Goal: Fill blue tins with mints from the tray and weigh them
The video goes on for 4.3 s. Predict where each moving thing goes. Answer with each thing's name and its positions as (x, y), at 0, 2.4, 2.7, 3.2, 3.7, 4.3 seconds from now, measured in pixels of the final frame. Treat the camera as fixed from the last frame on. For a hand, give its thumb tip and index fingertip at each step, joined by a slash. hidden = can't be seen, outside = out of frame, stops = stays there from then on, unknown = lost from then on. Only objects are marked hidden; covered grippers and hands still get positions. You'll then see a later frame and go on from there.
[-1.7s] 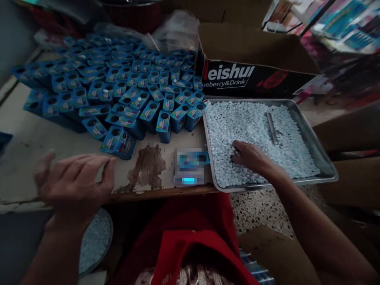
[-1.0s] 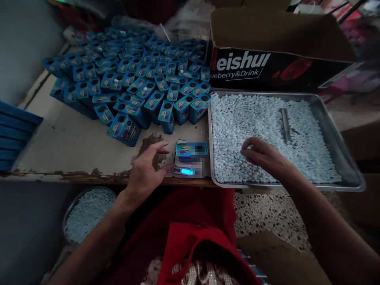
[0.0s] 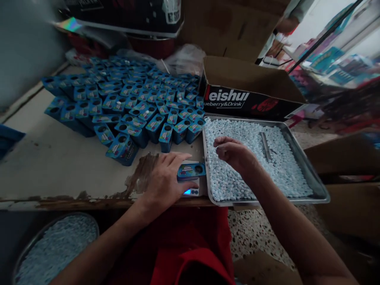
blue mint tin: (194, 131) (194, 131) (194, 131) (194, 131) (194, 131) (190, 171)
left hand: (193, 180)/(190, 157) (142, 185)/(145, 174) (183, 186)/(173, 163) (178, 181)/(173, 162) (169, 181)/(165, 162) (193, 180)/(196, 165)
right hand: (216, 144)/(214, 141) (220, 160)/(221, 162) (216, 161)/(211, 159) (202, 174)/(194, 175) (235, 159)/(234, 155) (211, 132)/(209, 127)

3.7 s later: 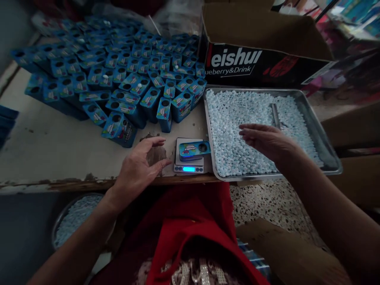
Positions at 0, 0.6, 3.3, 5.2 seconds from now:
blue mint tin: (164, 113) (164, 113) (164, 113) (184, 128)
left hand: (172, 159)/(165, 139) (197, 157)/(200, 141) (102, 156)/(102, 144) unknown
right hand: (243, 132)/(241, 128) (215, 103)/(213, 97) (241, 143)/(241, 144) (192, 128)/(199, 132)

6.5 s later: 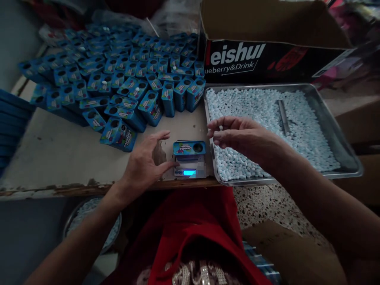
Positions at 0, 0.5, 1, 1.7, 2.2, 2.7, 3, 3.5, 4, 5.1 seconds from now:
left hand: (178, 160)/(168, 132) (188, 159)/(181, 137) (186, 159)/(178, 141) (175, 158)/(169, 137) (182, 161)/(174, 134) (189, 161)/(179, 140) (177, 159)/(169, 138) (171, 158)/(163, 139) (164, 158)/(156, 141) (156, 159)/(151, 140)
right hand: (213, 134)/(210, 129) (201, 131)/(209, 140) (202, 145)/(198, 154) (228, 142)/(221, 136) (237, 147)/(237, 147) (211, 141)/(210, 143) (199, 149)/(193, 150) (232, 114)/(233, 118) (211, 144)/(209, 140) (200, 145)/(187, 143)

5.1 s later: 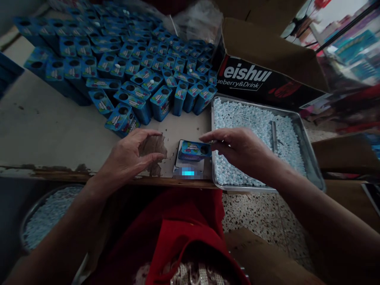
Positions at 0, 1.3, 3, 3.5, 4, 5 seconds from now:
blue mint tin: (204, 100) (204, 100) (204, 100) (204, 100) (204, 100) (227, 135)
left hand: (164, 154)/(160, 134) (200, 159)/(201, 138) unknown
right hand: (212, 147)/(200, 143) (211, 138)/(211, 137) (231, 150)/(234, 144) (232, 158)/(231, 153) (251, 150)/(255, 152) (244, 144)/(238, 139)

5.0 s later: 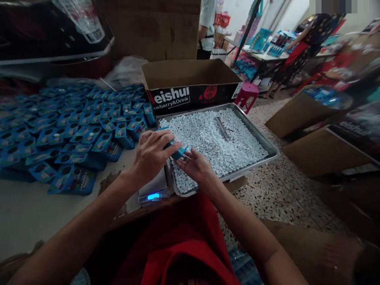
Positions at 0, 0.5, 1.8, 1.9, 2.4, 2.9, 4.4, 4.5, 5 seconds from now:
blue mint tin: (175, 148) (176, 149) (145, 174) stops
left hand: (173, 148)/(182, 147) (172, 151)/(184, 151) (117, 188)/(101, 172) (96, 189)/(72, 173) (119, 186)/(102, 166) (125, 188)/(113, 169) (137, 160)/(136, 155) (122, 163)/(120, 158) (93, 175)/(91, 169)
right hand: (192, 149)/(183, 148) (192, 148)/(186, 147) (179, 154)/(181, 152) (177, 153)/(178, 152) (170, 148)/(169, 148) (153, 152)/(156, 153) (163, 160)/(162, 158) (151, 162)/(151, 165) (182, 151)/(185, 146)

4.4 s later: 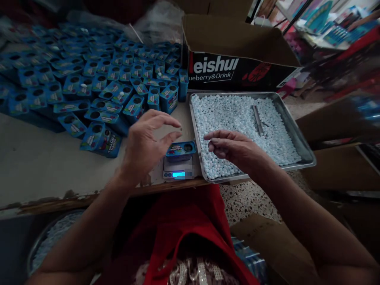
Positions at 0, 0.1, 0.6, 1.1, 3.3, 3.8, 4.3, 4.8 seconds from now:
blue mint tin: (134, 110) (134, 110) (134, 110) (134, 110) (175, 151) (179, 151) stops
left hand: (181, 134)/(181, 128) (166, 134)/(164, 128) (133, 140)/(130, 133) (165, 149)/(159, 132) unknown
right hand: (212, 141)/(206, 138) (201, 141)/(196, 144) (223, 136)/(227, 131) (215, 140)/(216, 137) (181, 156)/(184, 156) (216, 159)/(206, 144) (225, 134)/(224, 135) (227, 140)/(229, 139)

